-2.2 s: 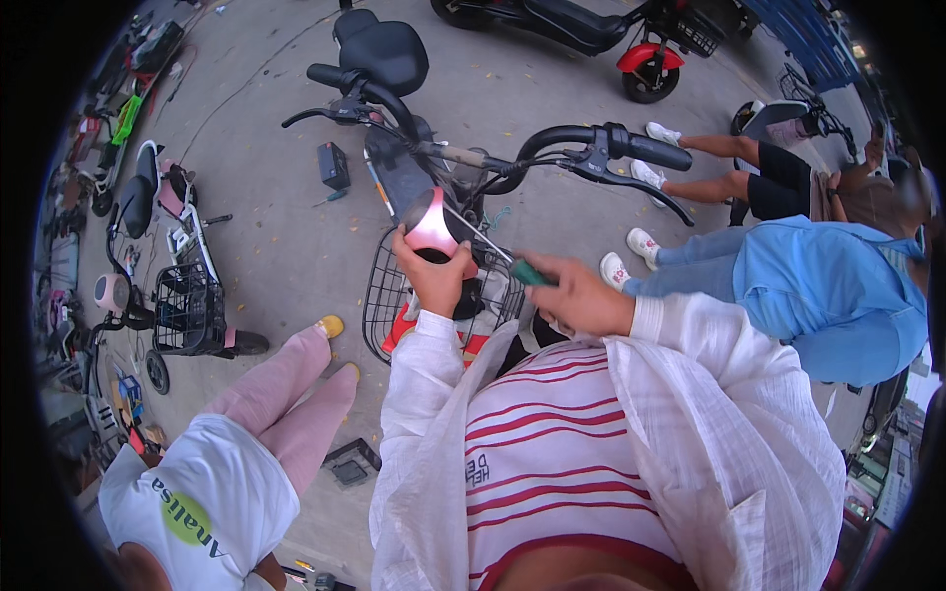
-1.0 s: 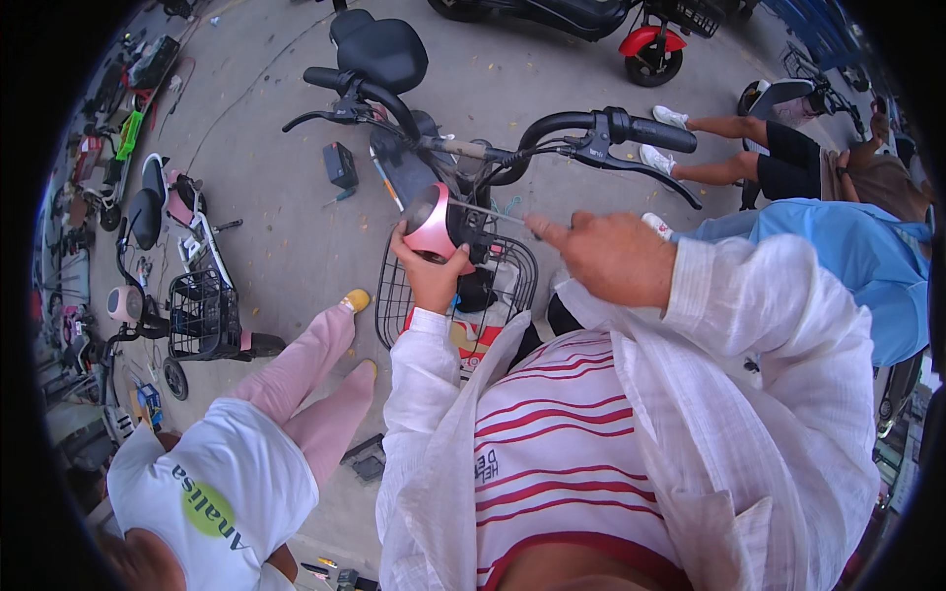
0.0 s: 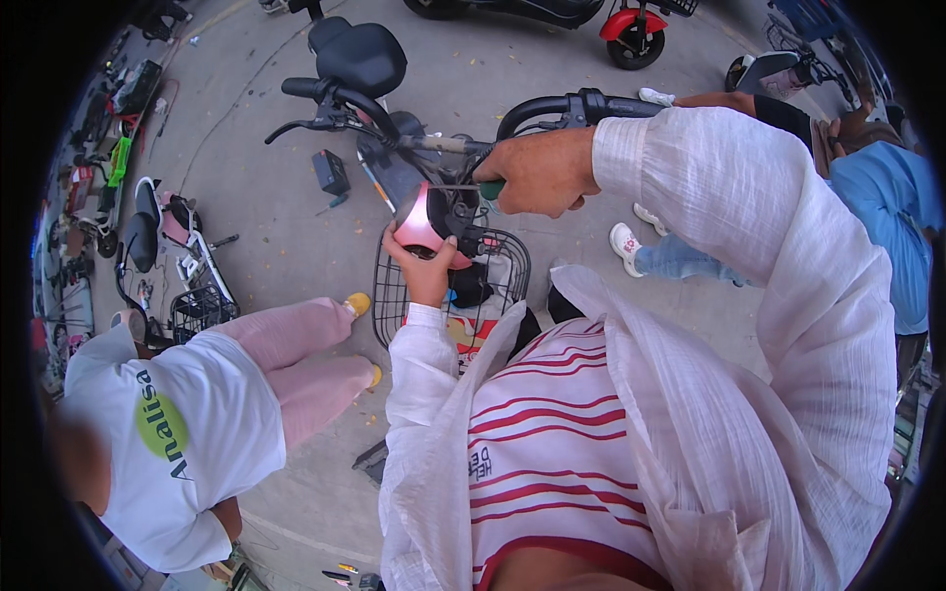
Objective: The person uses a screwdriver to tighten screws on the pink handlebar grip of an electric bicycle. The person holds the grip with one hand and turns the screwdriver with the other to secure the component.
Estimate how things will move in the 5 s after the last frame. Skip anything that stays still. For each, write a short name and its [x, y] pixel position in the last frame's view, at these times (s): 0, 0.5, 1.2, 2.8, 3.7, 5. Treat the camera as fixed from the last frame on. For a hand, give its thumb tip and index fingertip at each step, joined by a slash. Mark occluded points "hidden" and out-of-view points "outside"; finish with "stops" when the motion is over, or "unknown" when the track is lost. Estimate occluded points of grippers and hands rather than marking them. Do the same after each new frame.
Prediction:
green-handled screwdriver: [482, 188] [500, 193] [461, 230] [487, 269] [481, 244] [514, 193]
pink and black headlight and display housing: [427, 222] [427, 218] [426, 233] [460, 209] [453, 193] [445, 198]
left hand: [451, 239]/[396, 223] [454, 237]/[397, 215] [442, 234]/[405, 237] [420, 224]/[426, 199] [463, 229]/[452, 210] [468, 236]/[452, 209]
right hand: [524, 203]/[507, 203] [537, 216]/[513, 189] [469, 271]/[465, 241] [511, 262]/[503, 226] [507, 248]/[498, 222] [529, 244]/[536, 205]

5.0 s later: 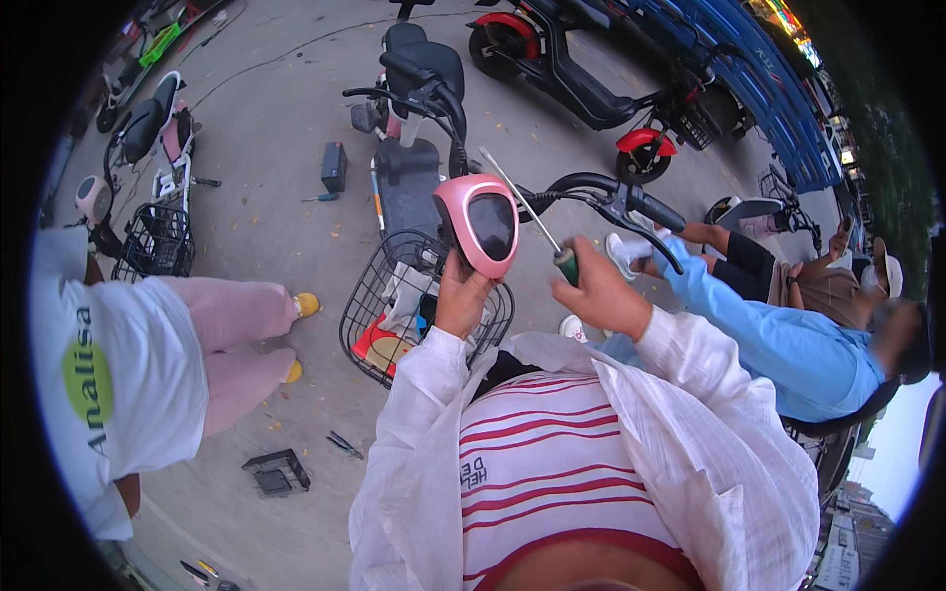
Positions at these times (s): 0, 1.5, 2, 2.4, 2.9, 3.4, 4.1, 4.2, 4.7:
green-handled screwdriver: [550, 239] [518, 246] [547, 239] [518, 254] [525, 216] [528, 198] [453, 260] [451, 265] [508, 183]
pink and black headlight and display housing: [477, 225] [473, 204] [473, 212] [471, 204] [471, 206] [470, 211] [457, 218] [455, 216] [441, 220]
left hand: [486, 264]/[476, 237] [497, 244]/[473, 219] [489, 249]/[478, 232] [488, 242]/[475, 223] [484, 244]/[473, 223] [481, 255]/[473, 238] [465, 256]/[459, 237] [462, 262]/[458, 243] [441, 255]/[448, 237]
right hand: [548, 285]/[561, 256] [526, 283]/[524, 247] [569, 262]/[555, 229] [536, 296]/[531, 253] [554, 255]/[536, 219] [573, 224]/[552, 211] [483, 273]/[475, 251] [486, 267]/[476, 252] [496, 222]/[500, 198]

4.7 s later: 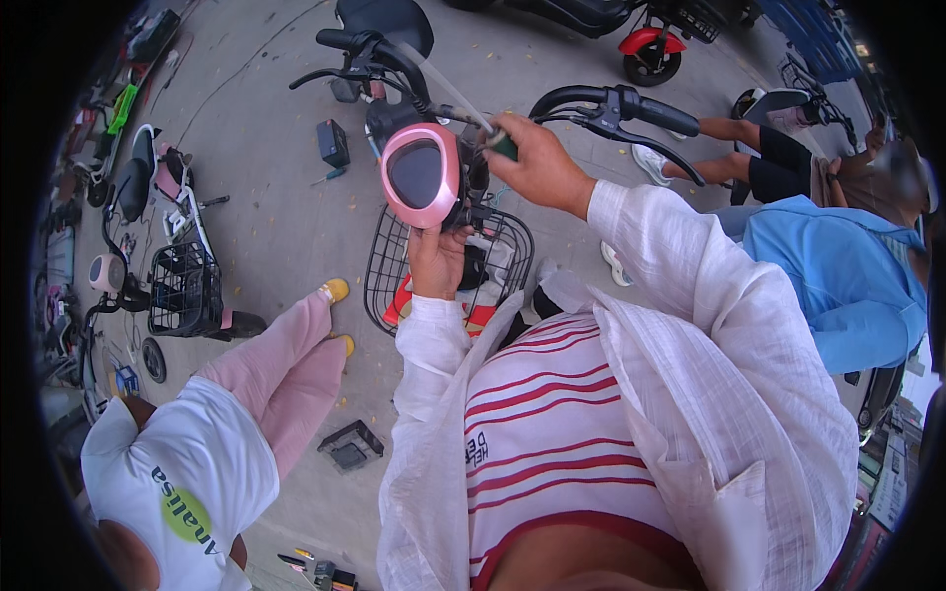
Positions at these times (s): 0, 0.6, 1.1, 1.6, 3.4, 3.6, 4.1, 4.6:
green-handled screwdriver: [479, 120] [455, 128] [453, 126] [428, 140] [452, 242] [488, 207] [464, 229] [477, 216]
pink and black headlight and display housing: [424, 176] [436, 177] [443, 188] [450, 188] [433, 187] [432, 202] [433, 200] [445, 203]
left hand: [433, 212]/[437, 190] [454, 217]/[444, 194] [471, 212]/[465, 193] [471, 223]/[460, 197] [458, 234]/[447, 204] [447, 246]/[428, 217] [423, 215]/[401, 196] [442, 218]/[402, 200]
right hand: [476, 166]/[475, 138] [457, 170]/[447, 135] [458, 163]/[459, 135] [454, 164]/[447, 143] [483, 242]/[458, 206] [493, 231]/[484, 190] [474, 245]/[466, 197] [495, 232]/[484, 193]

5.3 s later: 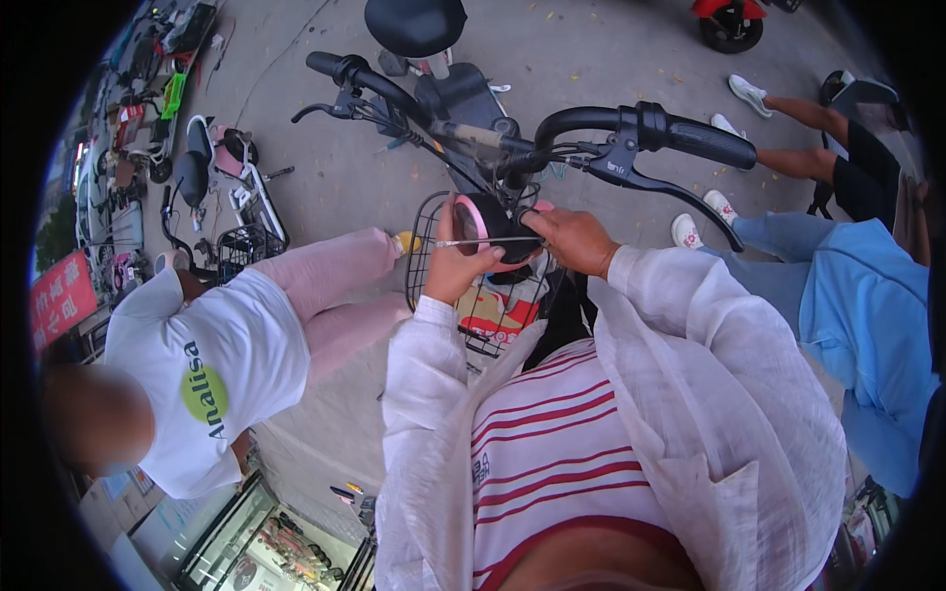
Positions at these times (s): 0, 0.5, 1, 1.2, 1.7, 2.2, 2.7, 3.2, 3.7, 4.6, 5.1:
green-handled screwdriver: [517, 239] [524, 244] [562, 249] [578, 238] [549, 224] [551, 221] [545, 222] [550, 226] [552, 223] stops
left hand: [500, 252]/[454, 201] [508, 254]/[457, 206] [491, 260]/[439, 223] [475, 257]/[439, 216] [484, 265]/[447, 209] [494, 256]/[456, 201] [486, 243]/[456, 204] [487, 243]/[455, 199] [487, 246]/[459, 201] [496, 245]/[454, 200] [537, 266]/[457, 218]
right hand: [545, 242]/[526, 221] [549, 237]/[528, 217] [550, 263]/[549, 233] [554, 249]/[554, 225] [529, 225]/[523, 215] [536, 224]/[527, 223] [531, 225]/[526, 235] [531, 227]/[526, 240] [531, 226]/[528, 241] [535, 224]/[528, 239] [538, 215]/[530, 221]

